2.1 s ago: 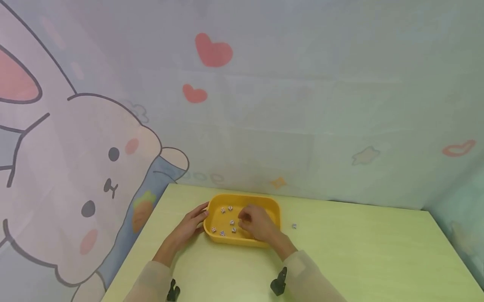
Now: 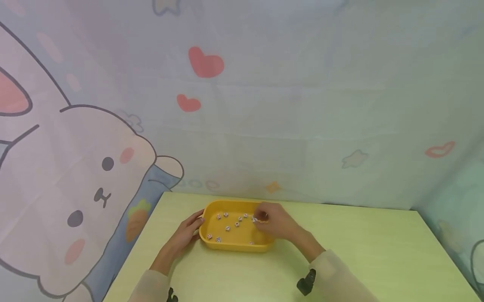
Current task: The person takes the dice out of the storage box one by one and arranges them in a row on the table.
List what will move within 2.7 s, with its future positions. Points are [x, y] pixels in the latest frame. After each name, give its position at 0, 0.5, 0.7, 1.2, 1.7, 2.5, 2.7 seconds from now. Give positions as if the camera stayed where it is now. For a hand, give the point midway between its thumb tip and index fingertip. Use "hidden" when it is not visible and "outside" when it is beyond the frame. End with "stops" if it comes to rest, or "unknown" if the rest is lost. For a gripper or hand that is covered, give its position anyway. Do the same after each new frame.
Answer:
small white die: [255, 220] [290, 221] [297, 226] stops
right hand: [253, 217] [286, 218] [292, 223] [289, 225] [286, 224] [269, 209] [250, 211]

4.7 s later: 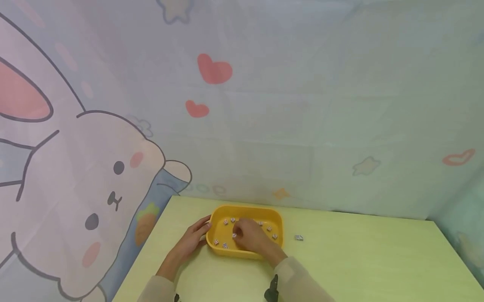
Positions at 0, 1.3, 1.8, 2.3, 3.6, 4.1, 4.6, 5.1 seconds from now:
small white die: [234, 235] [298, 222] [309, 236] [305, 239] stops
right hand: [234, 231] [293, 218] [303, 232] [300, 234] [298, 234] [296, 229] [263, 210] [243, 215]

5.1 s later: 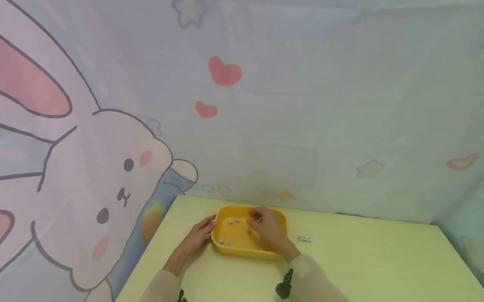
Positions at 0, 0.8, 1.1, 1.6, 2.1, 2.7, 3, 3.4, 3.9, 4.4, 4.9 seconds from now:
small white die: [249, 230] [248, 228] [248, 230] [248, 231] [249, 233] [248, 235] [257, 226] [298, 218] [319, 237] stops
right hand: [247, 214] [247, 224] [247, 224] [247, 225] [248, 228] [247, 231] [255, 223] [291, 216] [311, 232] [307, 233] [306, 234]

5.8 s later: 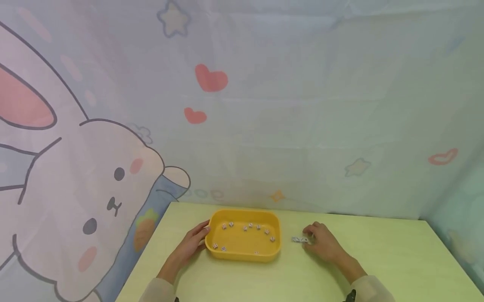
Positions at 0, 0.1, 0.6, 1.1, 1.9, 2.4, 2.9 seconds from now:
small white die: [245, 228] [245, 228] [245, 228] [245, 230] [245, 232] [241, 240] [240, 245]
right hand: [297, 233] [293, 230] [259, 215] [242, 217] [243, 227] [240, 235] [239, 241]

